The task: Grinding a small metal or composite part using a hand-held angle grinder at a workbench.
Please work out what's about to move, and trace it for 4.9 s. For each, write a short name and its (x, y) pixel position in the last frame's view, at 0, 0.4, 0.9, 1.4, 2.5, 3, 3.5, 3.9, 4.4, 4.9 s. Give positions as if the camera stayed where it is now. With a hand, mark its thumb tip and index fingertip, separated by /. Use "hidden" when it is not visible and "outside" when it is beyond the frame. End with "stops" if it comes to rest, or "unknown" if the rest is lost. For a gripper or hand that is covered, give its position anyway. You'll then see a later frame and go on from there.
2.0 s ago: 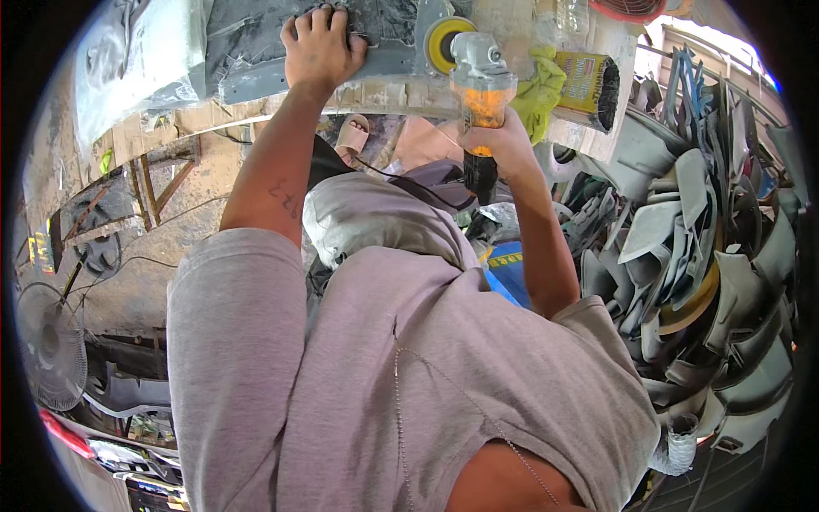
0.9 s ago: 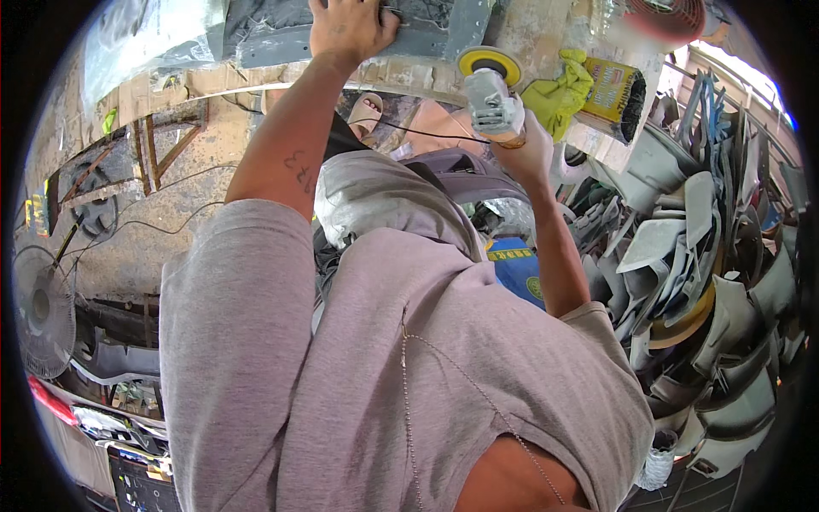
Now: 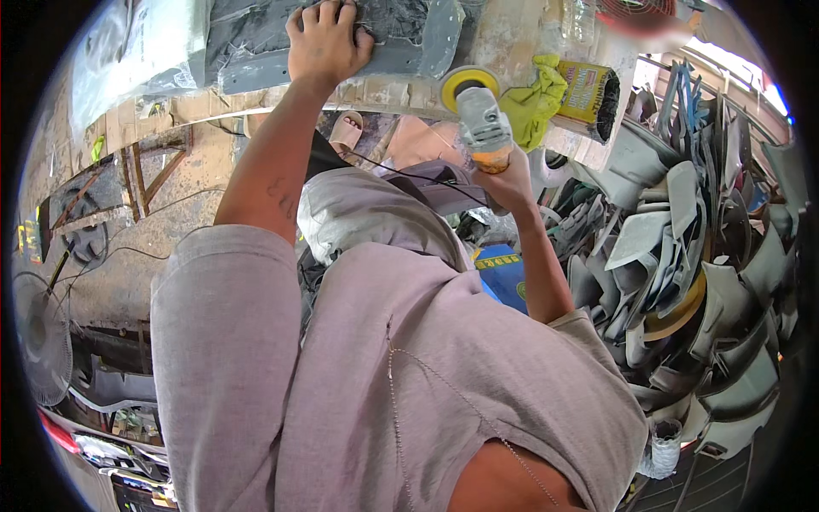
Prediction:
orange angle grinder with yellow disc: (486, 138) (485, 114) (513, 69) (535, 75) (544, 116) (501, 129) (505, 134) (501, 142) (507, 151) (506, 142)
left hand: (362, 29)/(349, 5) (362, 30)/(349, 5) (362, 33)/(351, 6) (363, 31)/(352, 7) (377, 73)/(366, 40) (372, 75)/(369, 56) (376, 76)/(375, 58) stops
right hand: (477, 165)/(481, 140) (471, 157)/(472, 135) (498, 111)/(495, 91) (529, 119)/(522, 93) (527, 159)/(527, 128) (480, 173)/(486, 142) (483, 181)/(485, 151) (478, 191)/(480, 155) (482, 196)/(485, 170) (481, 192)/(485, 163)

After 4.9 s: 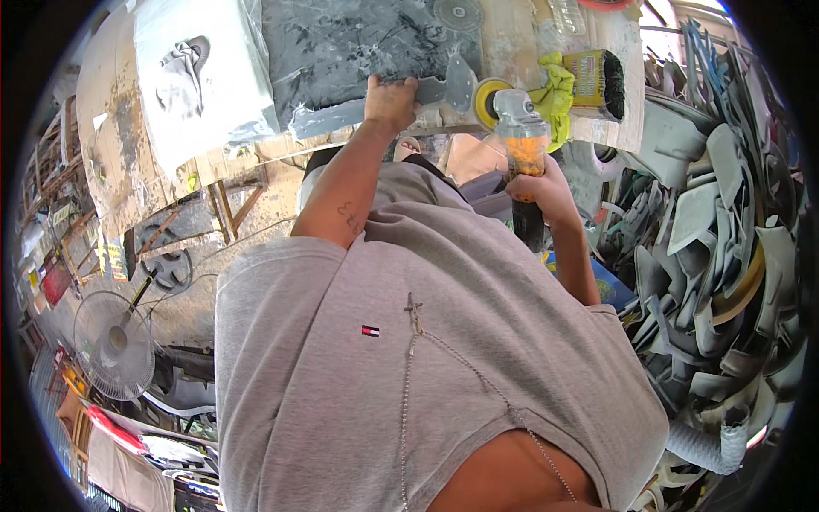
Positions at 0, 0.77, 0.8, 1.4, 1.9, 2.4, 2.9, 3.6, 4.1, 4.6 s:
orange angle grinder with yellow disc: (523, 141) (532, 130) (531, 129) (502, 132) (497, 134) (510, 122) (508, 120) (520, 119) (503, 150) (503, 142)
right hand: (512, 186)/(512, 161) (508, 167)/(511, 147) (508, 167)/(511, 147) (485, 168)/(489, 146) (483, 170)/(486, 145) (494, 159)/(495, 142) (489, 154)/(491, 132) (501, 153)/(503, 130) (494, 187)/(494, 161) (496, 181)/(496, 154)

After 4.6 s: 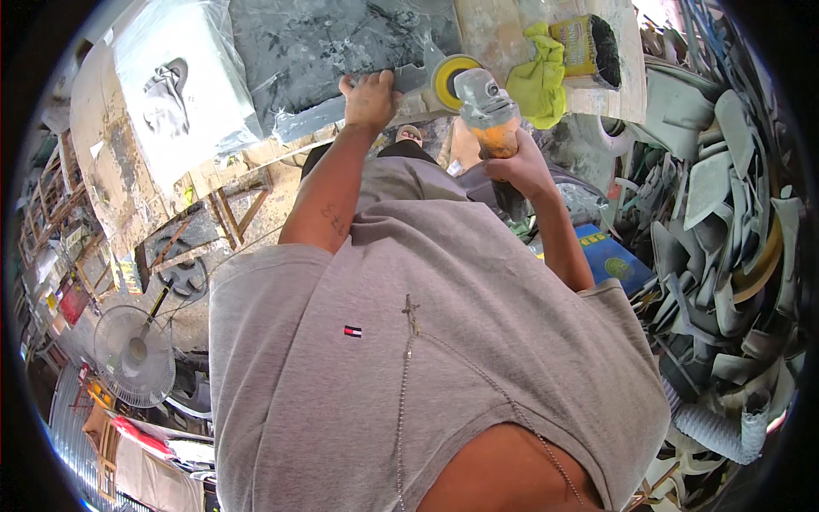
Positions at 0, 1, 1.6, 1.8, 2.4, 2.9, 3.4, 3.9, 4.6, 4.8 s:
orange angle grinder with yellow disc: (491, 122) (522, 105) (515, 107) (516, 107) (516, 108) (514, 109) (519, 137) (507, 105) (509, 112) (501, 106)
right hand: (487, 163)/(486, 135) (509, 147)/(509, 125) (507, 150)/(506, 126) (507, 150)/(505, 127) (510, 153)/(506, 130) (509, 154)/(505, 131) (508, 179)/(506, 157) (497, 149)/(496, 125) (495, 153)/(494, 132) (488, 146)/(488, 129)

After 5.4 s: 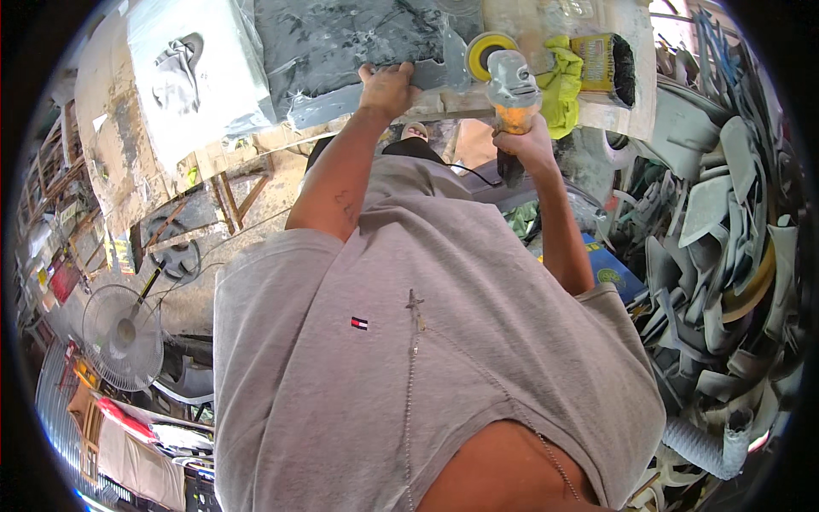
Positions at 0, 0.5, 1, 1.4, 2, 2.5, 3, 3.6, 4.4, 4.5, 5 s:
orange angle grinder with yellow disc: (513, 102) (528, 95) (524, 116) (529, 118) (527, 116) (540, 131) (531, 140) (518, 135) (506, 128) (506, 126) (551, 147)
left hand: (416, 89)/(408, 72) (417, 92)/(408, 76) (418, 90)/(410, 74) (418, 90)/(414, 79) (418, 91)/(417, 86) (418, 92)/(415, 84) (417, 91)/(413, 81) (411, 88)/(405, 76) (417, 90)/(409, 75) (416, 91)/(408, 77) (400, 87)/(388, 71)
right hand: (496, 139)/(497, 121) (510, 135)/(512, 116) (511, 158)/(511, 136) (516, 161)/(517, 135) (516, 161)/(514, 138) (526, 172)/(526, 151) (519, 183)/(519, 160) (505, 173)/(506, 154) (490, 165)/(494, 141) (492, 165)/(496, 141) (523, 185)/(527, 164)

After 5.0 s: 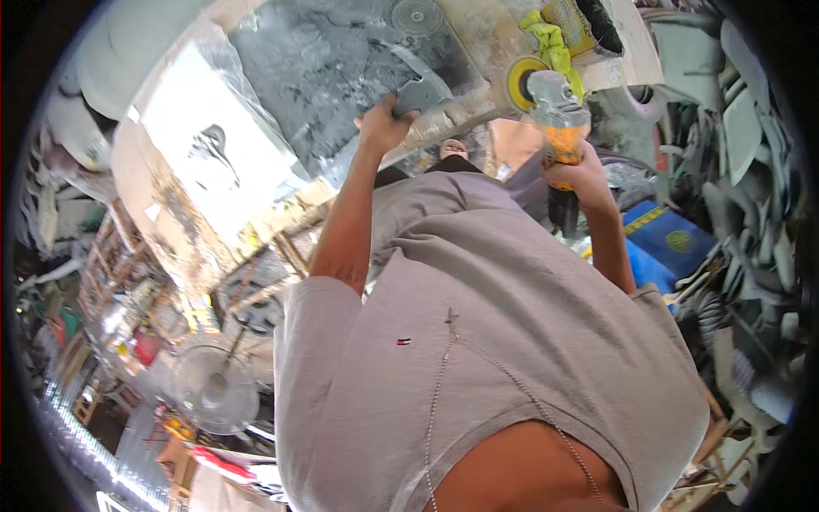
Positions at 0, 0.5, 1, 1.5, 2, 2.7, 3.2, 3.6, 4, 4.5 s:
orange angle grinder with yellow disc: (562, 127) (568, 166) (568, 156) (504, 137) (506, 119) (498, 113) (540, 123) (516, 121) (510, 132) (496, 103)
gray bent bracket part: (384, 123) (339, 129) (376, 120) (366, 124) (376, 121) (375, 122) (364, 105) (363, 104) (368, 113) (370, 110)
left hand: (412, 115)/(396, 104) (385, 158)/(383, 118) (384, 113)/(381, 98) (384, 103)/(390, 96) (394, 99)/(400, 92) (392, 101)/(397, 93) (385, 94)/(381, 76) (394, 102)/(378, 83) (402, 104)/(380, 72) (408, 101)/(385, 71)
right hand: (548, 173)/(546, 151) (551, 200)/(549, 177) (552, 198)/(550, 175) (511, 185)/(507, 152) (511, 166)/(506, 140) (509, 160)/(501, 133) (536, 168)/(533, 142) (520, 168)/(515, 141) (516, 171)/(511, 144) (504, 141)/(502, 121)

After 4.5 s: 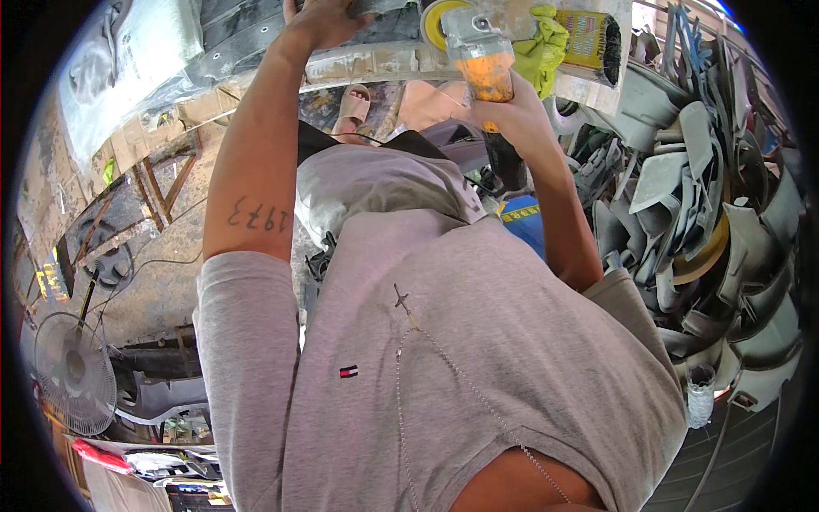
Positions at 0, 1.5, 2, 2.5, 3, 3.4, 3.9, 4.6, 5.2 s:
orange angle grinder with yellow disc: (484, 67) (480, 76) (479, 104) (475, 89) (480, 61) (485, 117) (490, 101) (511, 68) (505, 50)
left hand: (366, 23)/outside (346, 27)/outside (343, 24)/outside (343, 26)/outside (349, 26)/outside (349, 24)/outside (346, 22)/outside (346, 24)/outside (335, 18)/outside
right hand: (475, 108)/(477, 87) (473, 124)/(473, 102) (472, 155)/(473, 121) (467, 144)/(465, 114) (474, 106)/(476, 91) (479, 165)/(479, 132) (484, 152)/(483, 116) (497, 112)/(497, 92) (490, 99)/(493, 77)

